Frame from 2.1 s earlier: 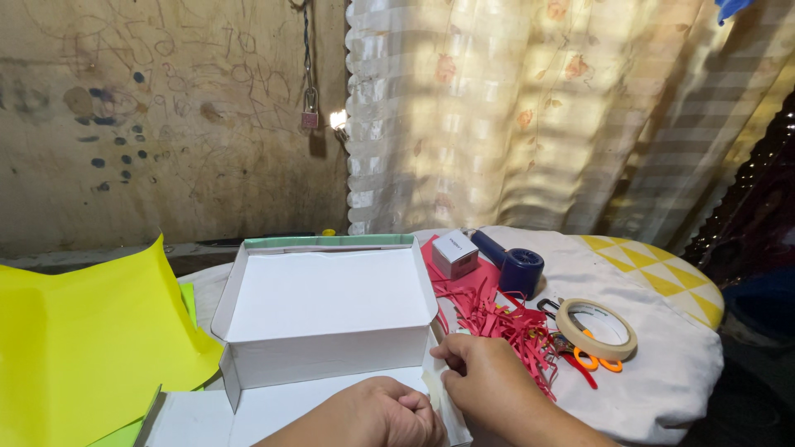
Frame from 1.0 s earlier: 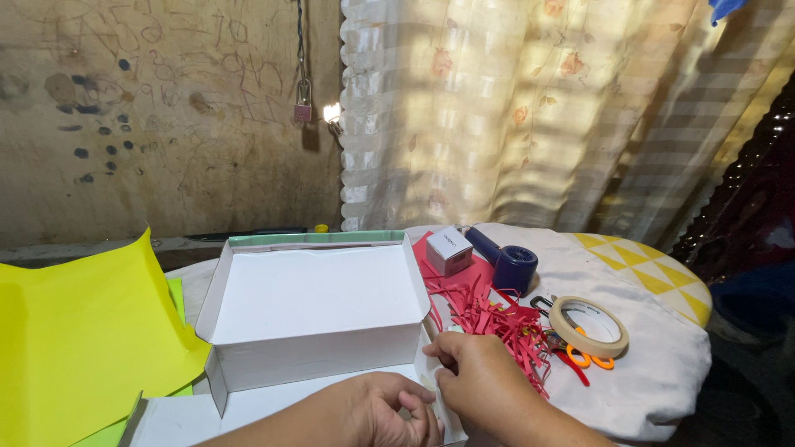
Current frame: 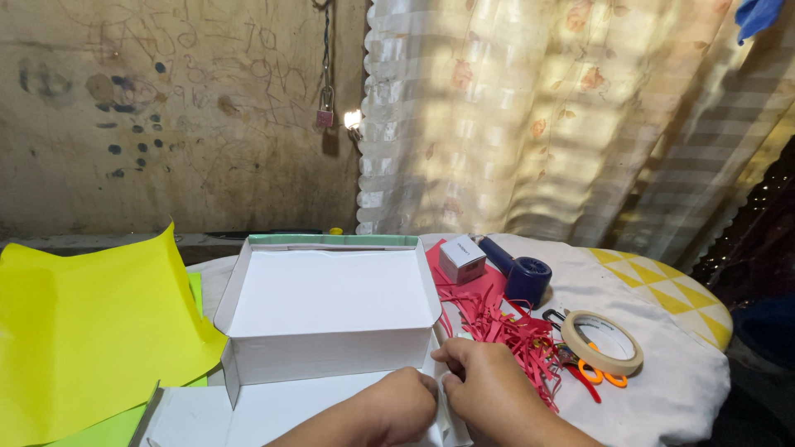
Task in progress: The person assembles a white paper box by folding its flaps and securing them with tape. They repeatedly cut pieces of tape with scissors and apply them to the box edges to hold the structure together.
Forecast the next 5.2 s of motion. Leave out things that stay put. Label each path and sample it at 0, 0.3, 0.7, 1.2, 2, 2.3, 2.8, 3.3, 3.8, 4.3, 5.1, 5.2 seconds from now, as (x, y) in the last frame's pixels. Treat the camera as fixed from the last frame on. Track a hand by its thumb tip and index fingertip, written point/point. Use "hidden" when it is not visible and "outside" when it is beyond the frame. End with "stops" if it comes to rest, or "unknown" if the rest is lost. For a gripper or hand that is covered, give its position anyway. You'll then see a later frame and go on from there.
white cardboard box with green trim: (333, 354) (334, 354) (334, 355) (330, 355) (327, 352) (330, 353) (328, 357) (314, 330) (317, 334) (322, 333) stops
strip of masking tape: (443, 416) hidden hidden hidden hidden (424, 324) stops
left hand: (411, 423)/(425, 415) (414, 445)/(431, 446) (422, 430)/(429, 434) (419, 424)/(423, 431) (428, 431)/(433, 436) (363, 368)/(360, 379) (196, 438)/outside (225, 385)/(227, 400) (214, 326)/(222, 331) (231, 343)/(245, 342) (385, 387)/(400, 354) (383, 394)/(406, 364)
right hand: (447, 377)/(436, 350) (451, 378)/(438, 351) (449, 372)/(436, 346) (444, 370)/(433, 345) (446, 365)/(432, 341) (456, 342)/(448, 324) (437, 377)/(454, 380) (406, 303)/(421, 295) outside outside (455, 315)/(458, 304) (455, 319)/(458, 304)

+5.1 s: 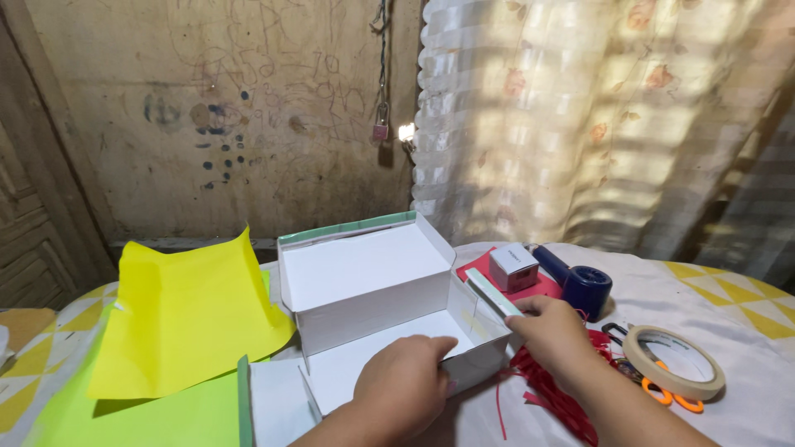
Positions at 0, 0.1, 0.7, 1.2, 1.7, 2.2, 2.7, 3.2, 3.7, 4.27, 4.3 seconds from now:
left hand: (438, 377)/(452, 348) (436, 383)/(458, 359) (444, 383)/(456, 368) (464, 356)/(455, 364) (456, 285)/(462, 286) (459, 297)/(462, 301) (478, 304)/(466, 314) (484, 322)/(471, 320) (495, 316)/(480, 331) (482, 301)/(469, 320) (484, 299)/(471, 320)
right hand: (508, 318)/(512, 309) (508, 322)/(512, 309) (500, 318)/(509, 306) (492, 320)/(503, 311) (484, 331)/(492, 324) (478, 331)/(479, 317) (484, 334)/(484, 337) (488, 342)/(488, 348) (501, 348)/(489, 339) (620, 355)/(617, 355) (632, 364)/(630, 359)

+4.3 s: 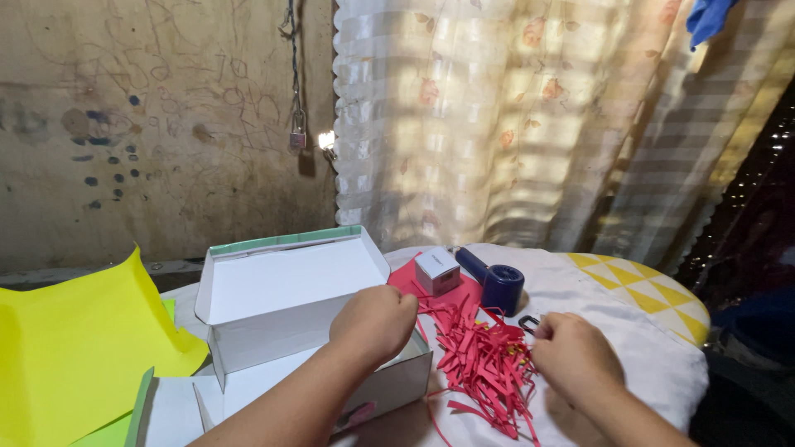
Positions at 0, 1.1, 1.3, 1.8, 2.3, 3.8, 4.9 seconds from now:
roll of masking tape: (570, 333) (391, 271) (377, 285) (344, 318) (329, 314) (344, 330) (388, 394)
left hand: (405, 302)/(396, 323) (432, 302)/(368, 221) (400, 299)/(367, 238) (340, 286)/(335, 281) (326, 292)/(323, 294) (340, 310)/(331, 303) (328, 286)/(304, 292)
right hand: (537, 346)/(536, 342) (421, 242)/(401, 268) (398, 252)/(382, 271) (355, 278)/(349, 319) (336, 314)/(325, 322) (352, 325)/(343, 345) (358, 330)/(383, 380)

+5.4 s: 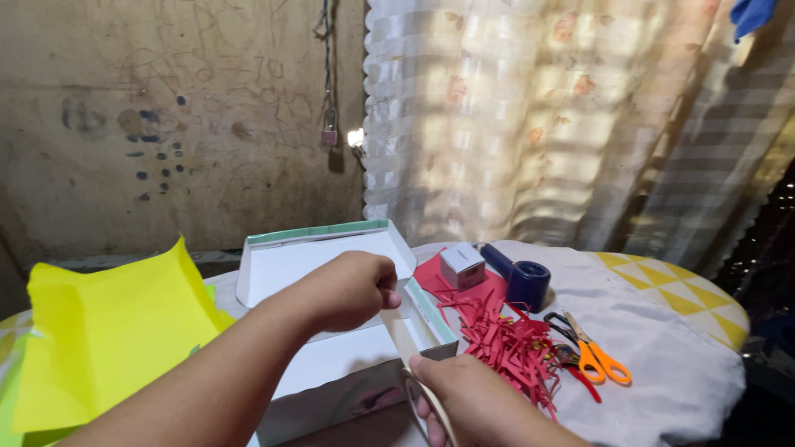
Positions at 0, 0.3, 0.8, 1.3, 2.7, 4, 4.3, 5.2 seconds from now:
roll of masking tape: (430, 410) (432, 407) (435, 406) (425, 402) (425, 405) (426, 412) (429, 413) (502, 353)
orange-handled scissors: (593, 355) (593, 355) (592, 353) (565, 277) (472, 332) (613, 307) (600, 339) (553, 314)
short piece of masking tape: hidden hidden hidden hidden (407, 317) hidden (400, 308) (332, 253)
left hand: (393, 300)/(383, 300) (406, 304)/(400, 302) (420, 312)/(404, 304) (414, 310)/(400, 301) (424, 376)/(420, 277) (441, 419)/(387, 266) (443, 414)/(382, 265) (388, 289)/(302, 222)
right hand: (411, 361)/(419, 408) (463, 353)/(457, 379) (609, 375)/(616, 373) (596, 303)/(578, 274) (500, 345)/(471, 337) (598, 309)/(610, 320) (609, 353)/(621, 362) (517, 302)/(509, 319)

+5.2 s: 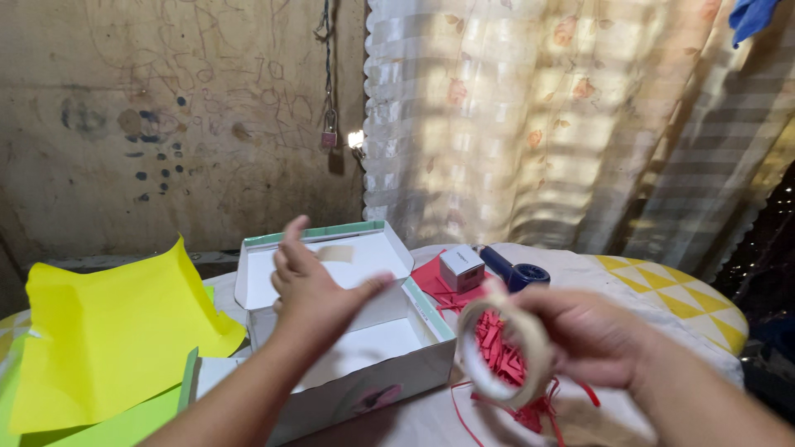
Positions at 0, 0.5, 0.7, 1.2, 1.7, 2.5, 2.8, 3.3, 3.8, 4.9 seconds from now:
roll of masking tape: (503, 351) (600, 314) (599, 308) (615, 334) stops
orange-handled scissors: (553, 311) (496, 278) stops
short piece of masking tape: (334, 253) (347, 258) (340, 254) (382, 281) (387, 290) (409, 297) stops
left hand: (390, 289)/(303, 223) (352, 280)/(312, 231) (340, 267)/(307, 224) (376, 284)/(353, 258) (383, 299)/(380, 303) (404, 300)/(402, 316) (410, 296)/(407, 311) (410, 301)/(409, 311) (415, 294)/(413, 310) (417, 310)/(416, 320)
right hand: (517, 302)/(510, 318) (585, 327)/(601, 334) (584, 317)/(598, 325) (465, 279)/(472, 288) (411, 301)/(423, 304) (414, 304)/(422, 308) (413, 304)/(420, 308) (413, 306)/(420, 308) (411, 305)/(422, 309) (409, 294)/(416, 309)

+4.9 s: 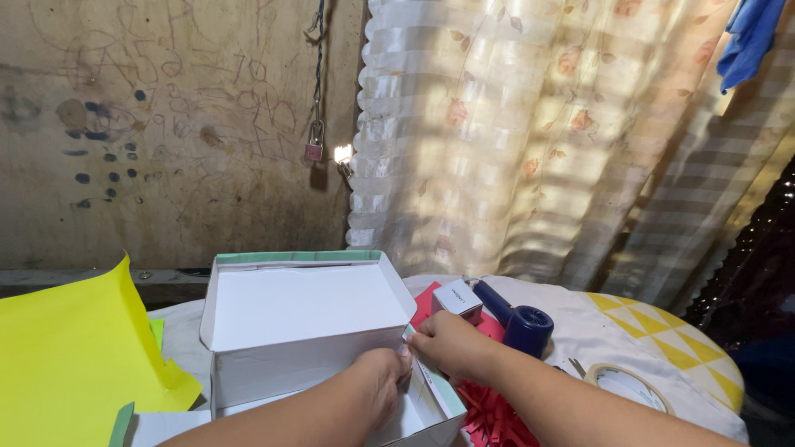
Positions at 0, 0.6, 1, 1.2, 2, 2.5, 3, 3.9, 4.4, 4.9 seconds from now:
white cardboard box with green trim: (311, 368) (313, 365) (317, 369) (316, 373) (327, 371) (340, 391) stops
roll of masking tape: (627, 391) (627, 391) (627, 391) (627, 391) (627, 391) (642, 391) (540, 329) (506, 356) (500, 431) outside
orange-handled scissors: (579, 369) (579, 369) (579, 369) (579, 369) (579, 369) (579, 369) (579, 369) (579, 369) (579, 369) (607, 414)
left hand: (412, 353)/(411, 366) (413, 358)/(418, 368) (420, 362)/(433, 352) (424, 375)/(420, 375) (409, 355)/(404, 371) (511, 332)/(504, 343) (510, 297)/(509, 285) (465, 288)/(464, 301) (464, 294)/(445, 292) (487, 354)/(466, 359)
right hand: (409, 339)/(415, 357) (412, 335)/(422, 355) (416, 330)/(416, 354) (421, 343)/(412, 364) (496, 326)/(487, 321) (643, 417)/(638, 404) (556, 366)/(542, 357) (517, 324)/(519, 357) (478, 357)/(485, 396) (609, 403)/(624, 410)

